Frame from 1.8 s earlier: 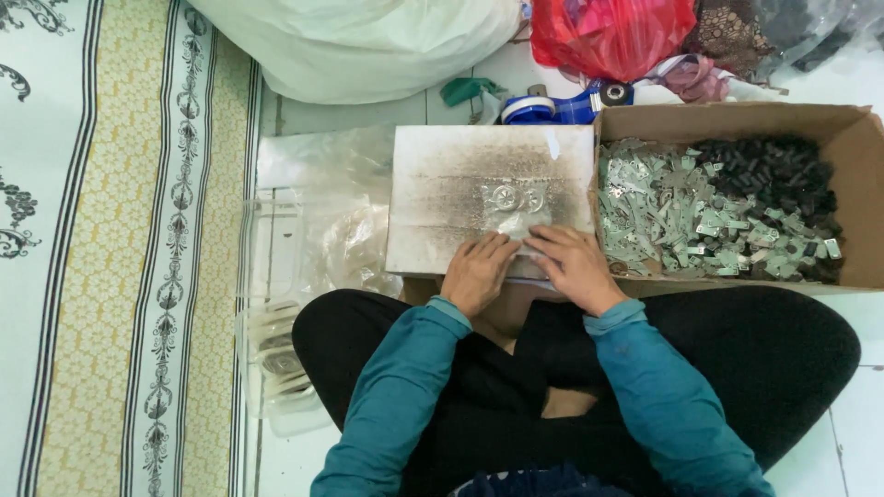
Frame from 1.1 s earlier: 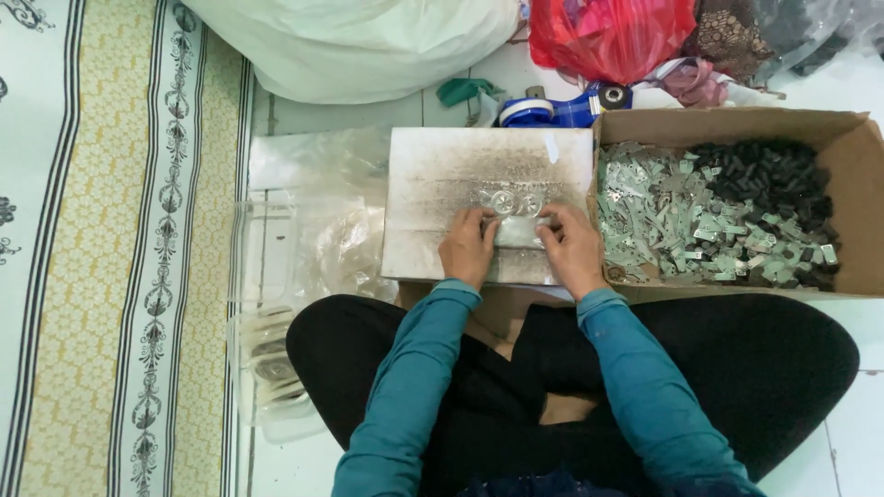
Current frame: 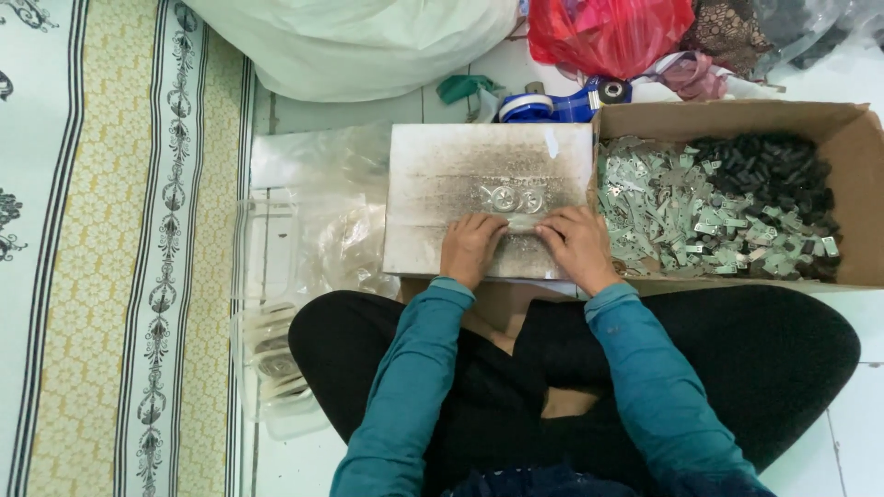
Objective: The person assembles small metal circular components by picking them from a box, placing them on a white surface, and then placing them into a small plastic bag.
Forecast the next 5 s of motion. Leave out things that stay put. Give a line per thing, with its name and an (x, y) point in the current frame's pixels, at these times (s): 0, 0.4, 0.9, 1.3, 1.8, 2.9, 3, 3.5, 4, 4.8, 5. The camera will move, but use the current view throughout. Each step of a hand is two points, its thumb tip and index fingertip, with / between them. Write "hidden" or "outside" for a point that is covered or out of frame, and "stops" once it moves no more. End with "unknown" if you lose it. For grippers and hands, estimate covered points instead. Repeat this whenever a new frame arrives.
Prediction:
right hand: (538, 228)/(538, 228) (538, 227)/(534, 223) (539, 220)/(537, 219) (536, 215)/(537, 208) (584, 105)/(584, 101) (574, 98)/(577, 93) (579, 97)/(578, 88) (604, 95)/(613, 73) (601, 94)/(608, 73) (532, 202)/(504, 161) (533, 212)/(502, 174)

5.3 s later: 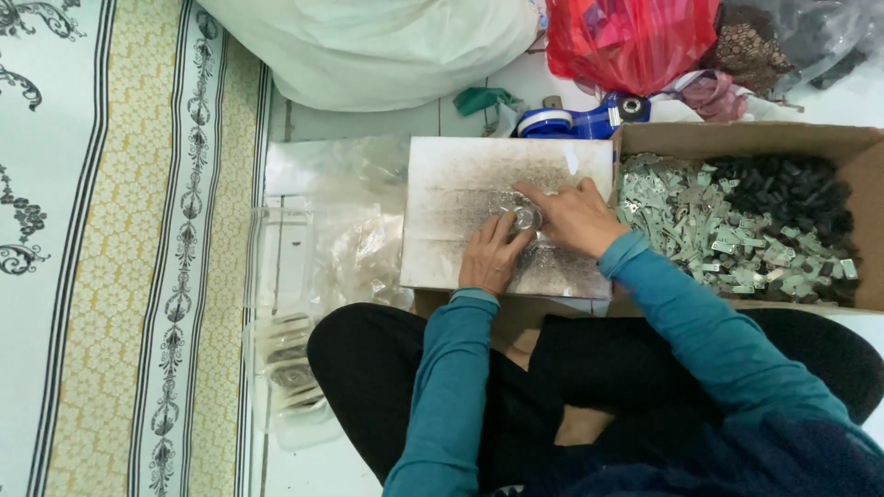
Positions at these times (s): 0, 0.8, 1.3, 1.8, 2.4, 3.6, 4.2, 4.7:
small clear plastic bag with metal rings: (535, 221) (531, 223) (454, 234) (260, 348) (275, 346) hidden hidden hidden
green and white cloth: (489, 105) (489, 105) (489, 105) (489, 105) (489, 105) (489, 105) (489, 105) (469, 104)
left hand: (520, 238)/(530, 231) (520, 237)/(520, 232) (434, 227)/(441, 225) (241, 348)/(246, 340) (279, 357)/(278, 346) (604, 222)/(612, 215) (502, 126)/(492, 119) (488, 91)/(489, 99)
right hand: (549, 227)/(518, 187) (538, 243)/(541, 226) (460, 235)/(463, 234) (269, 338)/(270, 333) (285, 354)/(290, 356) (679, 214)/(670, 202) (533, 206)/(533, 194) (536, 210)/(536, 199)

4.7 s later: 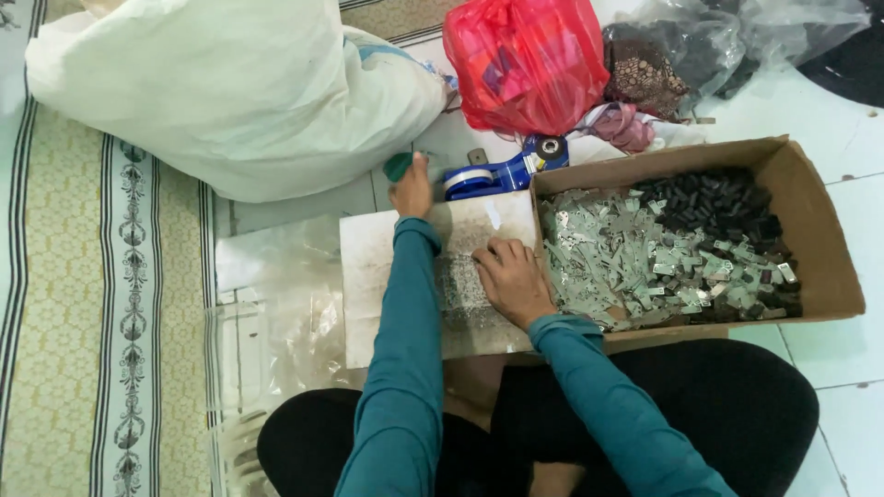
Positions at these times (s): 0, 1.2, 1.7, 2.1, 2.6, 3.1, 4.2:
green and white cloth: (403, 168) (459, 306) (471, 303) (457, 319) (449, 328) (473, 322) (450, 286)
left hand: (417, 156)/(424, 159) (466, 315)/(473, 288) (492, 321)/(498, 299) (473, 335)/(452, 305) (439, 312)/(440, 286) (467, 326)/(503, 301) (449, 273)/(436, 254)
right hand: (479, 265)/(476, 255) (464, 315)/(466, 281) (481, 334)/(470, 303) (482, 318)/(483, 293) (456, 351)/(450, 341) (480, 305)/(475, 292) (485, 311)/(468, 276)

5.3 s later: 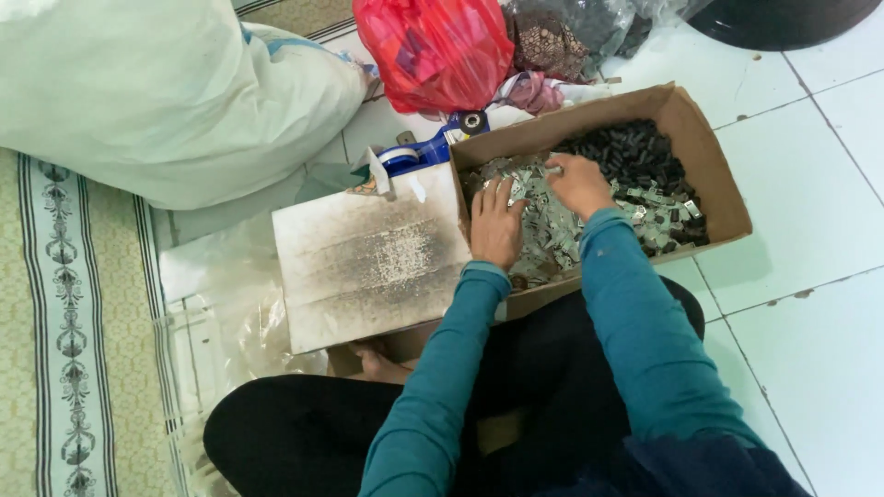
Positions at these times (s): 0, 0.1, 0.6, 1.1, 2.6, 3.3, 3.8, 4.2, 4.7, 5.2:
left hand: (514, 212)/(522, 203) (519, 228)/(524, 218) (495, 238)/(486, 207) (487, 231)/(471, 198) (495, 222)/(481, 199) (497, 231)/(487, 209) (497, 216)/(496, 195) (477, 194)/(481, 167) (485, 194)/(489, 169) (481, 202)/(487, 171)
right hand: (550, 175)/(547, 163) (545, 184)/(544, 175) (520, 210)/(524, 199) (522, 214)/(528, 199) (515, 214)/(517, 207) (510, 238)/(509, 232) (503, 249)/(509, 242) (503, 213)/(502, 196) (508, 217)/(505, 207) (507, 220)/(504, 213)

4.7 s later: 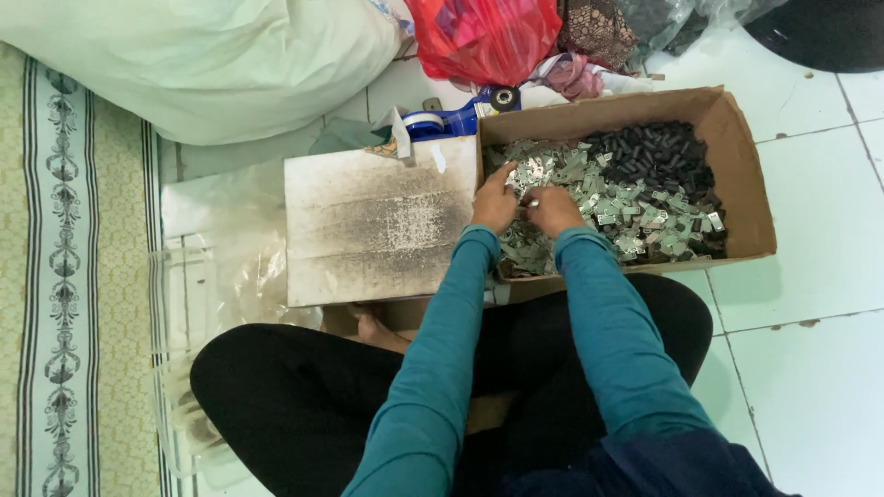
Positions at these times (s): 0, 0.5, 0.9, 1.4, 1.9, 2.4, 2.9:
shiny metal ring: (533, 203) (520, 196) (508, 189) (422, 214) stops
left hand: (507, 186)/(514, 161) (503, 194)/(514, 163) (494, 196)/(496, 174) (419, 220)/(414, 200) (487, 206)/(498, 189) (515, 228)/(518, 228) (506, 199)/(509, 183)
right hand: (526, 213)/(524, 202) (524, 216)/(522, 208) (507, 184)/(509, 177) (431, 215)/(418, 201) (518, 177)/(511, 165) (528, 215)/(525, 210) (529, 203)/(525, 187)

